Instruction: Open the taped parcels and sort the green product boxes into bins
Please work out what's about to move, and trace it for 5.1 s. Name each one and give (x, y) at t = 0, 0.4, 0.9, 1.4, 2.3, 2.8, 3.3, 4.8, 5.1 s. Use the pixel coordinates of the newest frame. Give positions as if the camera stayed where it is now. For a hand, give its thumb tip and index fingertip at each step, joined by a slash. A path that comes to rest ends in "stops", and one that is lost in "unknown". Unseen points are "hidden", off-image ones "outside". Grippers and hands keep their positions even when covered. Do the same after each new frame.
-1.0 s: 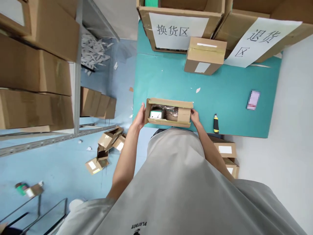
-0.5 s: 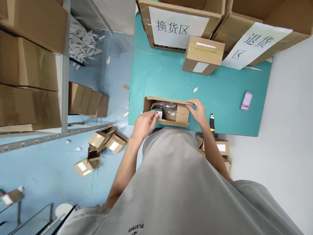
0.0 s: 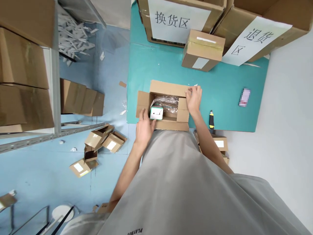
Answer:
green and pink product box: (156, 112) (158, 114) (159, 114) (159, 113) (158, 113) (157, 113) (158, 114) (189, 101) (196, 101)
left hand: (154, 120)/(149, 110) (152, 116)/(153, 115) (154, 116)/(157, 116) (155, 116)/(157, 116) (157, 116)/(157, 114) (157, 116)/(157, 116) (157, 115)/(155, 107) (165, 81)/(163, 77) (171, 96)/(169, 78)
right hand: (186, 90)/(186, 89) (164, 111)/(162, 110) (163, 114)/(158, 109) (164, 115)/(159, 110) (163, 115)/(160, 115) (162, 115)/(159, 116) (164, 115)/(160, 108) (200, 113)/(207, 103) (205, 118)/(214, 108)

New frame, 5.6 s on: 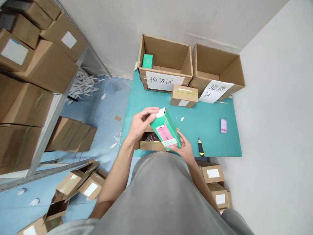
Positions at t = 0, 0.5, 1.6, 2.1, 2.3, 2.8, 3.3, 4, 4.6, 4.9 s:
green and pink product box: (166, 130) (164, 121) (170, 122) (171, 122) (173, 122) (172, 122) (175, 126) (183, 130) (203, 132) (212, 128)
left hand: (155, 113)/(158, 112) (159, 125)/(159, 116) (162, 128)/(163, 122) (170, 138)/(163, 127) (167, 136)/(163, 128) (169, 139)/(161, 129) (166, 142)/(161, 134) (171, 145)/(164, 135) (186, 145)/(179, 134) (196, 138)/(188, 130)
right hand: (171, 146)/(175, 131) (174, 132)/(162, 134) (173, 136)/(173, 129) (171, 130)/(178, 119) (175, 125)/(179, 116) (175, 119)/(185, 107) (186, 113)/(185, 104) (191, 113)/(188, 115) (211, 120)/(207, 120) (220, 120)/(214, 119)

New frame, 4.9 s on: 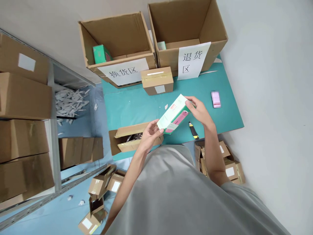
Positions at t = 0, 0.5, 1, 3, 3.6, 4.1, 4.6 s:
long opened cardboard carton: (136, 138) (136, 138) (136, 138) (147, 134) (91, 189) outside outside
green and pink product box: (174, 115) (186, 101) (181, 64) (162, 39) stops
left hand: (164, 129)/(159, 121) (183, 118)/(173, 111) (177, 79)/(170, 76) unknown
right hand: (185, 100)/(182, 100) (192, 88)/(189, 85) (182, 62)/(189, 48) (160, 125)/(158, 129) (84, 180)/(90, 174) outside/(68, 229) (124, 155)/(125, 152)

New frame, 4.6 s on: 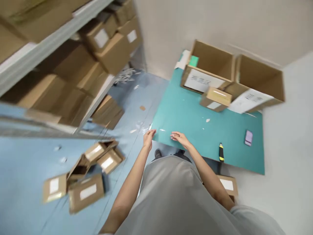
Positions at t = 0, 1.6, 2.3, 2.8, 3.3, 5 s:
long taped parcel with white label: hidden outside outside outside outside (199, 142)
left hand: (155, 129)/(154, 131) (223, 157)/(217, 153) (225, 234)/(221, 224) outside outside (228, 207)/(228, 201)
right hand: (171, 135)/(171, 133) (221, 157)/(219, 157) outside outside outside outside

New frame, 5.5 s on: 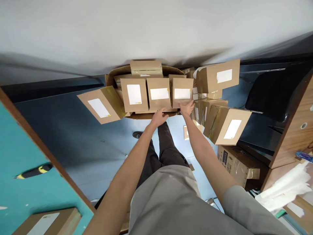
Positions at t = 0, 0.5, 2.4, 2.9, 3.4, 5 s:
long taped parcel with white label: (46, 223) (46, 223) (46, 223) (46, 223) (46, 223) outside
long taped parcel with white label: (182, 92) (184, 91) (30, 223) stops
long taped parcel with white label: (159, 93) (159, 93) (159, 93) (161, 93) (166, 104) outside
left hand: (167, 115)/(166, 108) (183, 108)/(179, 98) (127, 136)/(120, 130) (154, 111)/(153, 106) (161, 115)/(153, 106) outside
right hand: (179, 103)/(192, 101) (191, 102)/(199, 101) (146, 130)/(146, 130) unknown

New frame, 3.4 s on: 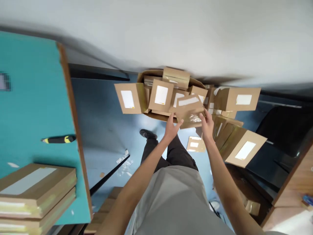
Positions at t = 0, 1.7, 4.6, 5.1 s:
long taped parcel with white label: (42, 222) outside outside outside
long taped parcel with white label: (34, 189) (34, 189) (34, 189) (10, 198)
long taped parcel with white label: (189, 110) outside outside outside
left hand: (182, 119)/(175, 109) (26, 231)/(29, 233) outside outside

